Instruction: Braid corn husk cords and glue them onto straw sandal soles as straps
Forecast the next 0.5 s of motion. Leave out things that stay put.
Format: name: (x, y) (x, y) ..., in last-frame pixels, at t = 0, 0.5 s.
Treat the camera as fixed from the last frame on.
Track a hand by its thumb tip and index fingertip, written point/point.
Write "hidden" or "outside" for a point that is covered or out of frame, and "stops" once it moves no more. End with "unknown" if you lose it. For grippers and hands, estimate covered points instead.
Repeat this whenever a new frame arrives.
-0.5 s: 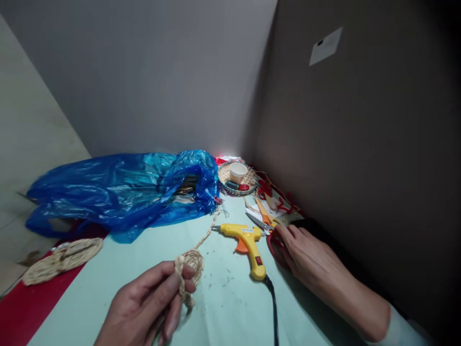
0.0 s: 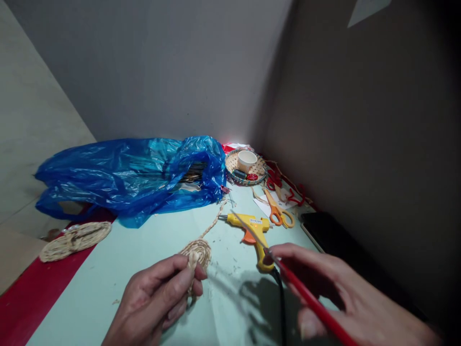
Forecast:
large red-handled scissors: (287, 274) (230, 297)
right hand: (286, 312)/(269, 258) (231, 344)/(217, 293)

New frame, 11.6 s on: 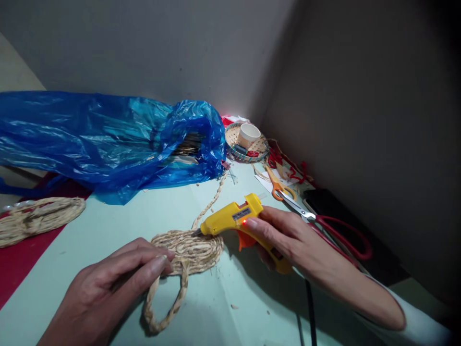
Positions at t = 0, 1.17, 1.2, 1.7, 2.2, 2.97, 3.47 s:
woven straw sandal with braided strap: (184, 253) (191, 250) (187, 249) (201, 275) (186, 253) (192, 287) (194, 287)
yellow hot glue gun: (243, 221) (277, 220) stops
left hand: (167, 256)/(164, 274) (185, 242)/(174, 269) (185, 239)/(171, 276) (192, 280)/(180, 277) (180, 247)/(179, 247) (183, 277)/(193, 264) (196, 271)/(196, 266)
right hand: (243, 217)/(254, 244) (195, 280)/(190, 291) (200, 277)/(191, 285) (210, 231)/(208, 237) (220, 242)/(208, 245) (208, 259)/(206, 260) (207, 262)/(206, 259)

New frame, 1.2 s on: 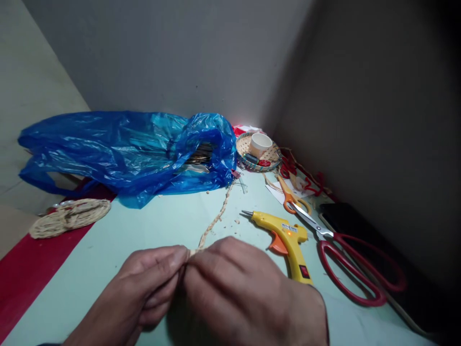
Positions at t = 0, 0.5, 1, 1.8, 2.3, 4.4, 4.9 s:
woven straw sandal with braided strap: (191, 255) (203, 283) (190, 259) (194, 293) (196, 294) (200, 282) (207, 300)
left hand: (190, 245)/(176, 280) (195, 287)/(185, 283) (185, 253)/(185, 253) (186, 282)/(197, 271) (199, 278)/(199, 274) unknown
right hand: (199, 283)/(192, 291) (215, 239)/(212, 245) (222, 252)/(210, 253) (209, 268)/(208, 268) (208, 270)/(207, 267) (212, 275)/(211, 278) (216, 283)/(219, 292)

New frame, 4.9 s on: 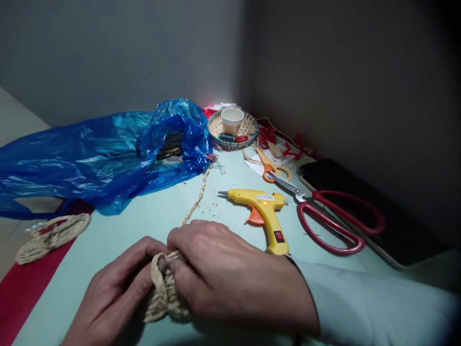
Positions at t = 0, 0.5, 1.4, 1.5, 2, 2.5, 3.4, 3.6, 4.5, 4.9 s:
woven straw sandal with braided strap: (164, 286) (178, 296) (190, 295) (184, 289) (155, 268) (153, 265) (164, 259) (170, 258) (171, 238) (172, 237)
right hand: (173, 269)/(181, 276) (164, 212)/(165, 235) (167, 222)/(163, 230) (170, 214)/(170, 226) (157, 276)/(159, 263) (162, 253)/(164, 258) (180, 211)/(178, 208) (182, 217)/(183, 215) (193, 194)/(193, 204) (192, 192)/(189, 197)

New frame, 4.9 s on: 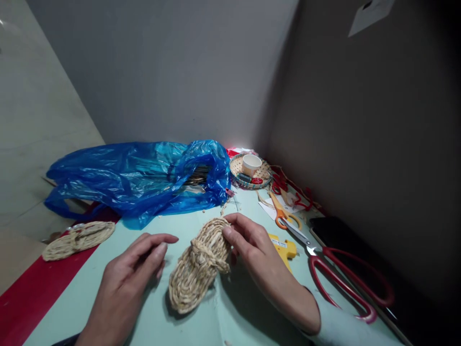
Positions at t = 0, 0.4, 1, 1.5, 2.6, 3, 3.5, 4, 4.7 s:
woven straw sandal with braided strap: (200, 263) (200, 277) (197, 280) (186, 304) (225, 221) (240, 203) (273, 206) (259, 232) (193, 263)
loose braided corn husk cord: (223, 210) (223, 210) (223, 210) (223, 210) (223, 210) (206, 250) (247, 284) stops
left hand: (170, 243)/(174, 244) (194, 261)/(203, 260) (193, 272)/(202, 264) (196, 282)/(199, 286) (172, 238)/(170, 241) (197, 268)/(199, 239) outside/(240, 308) unknown
right hand: (223, 226)/(217, 229) (217, 230)/(210, 234) (213, 245)/(203, 242) (200, 285)/(193, 281) (240, 201)/(234, 199) (261, 183)/(256, 187) (298, 187)/(291, 186) (277, 204)/(274, 206) (217, 235)/(213, 235)

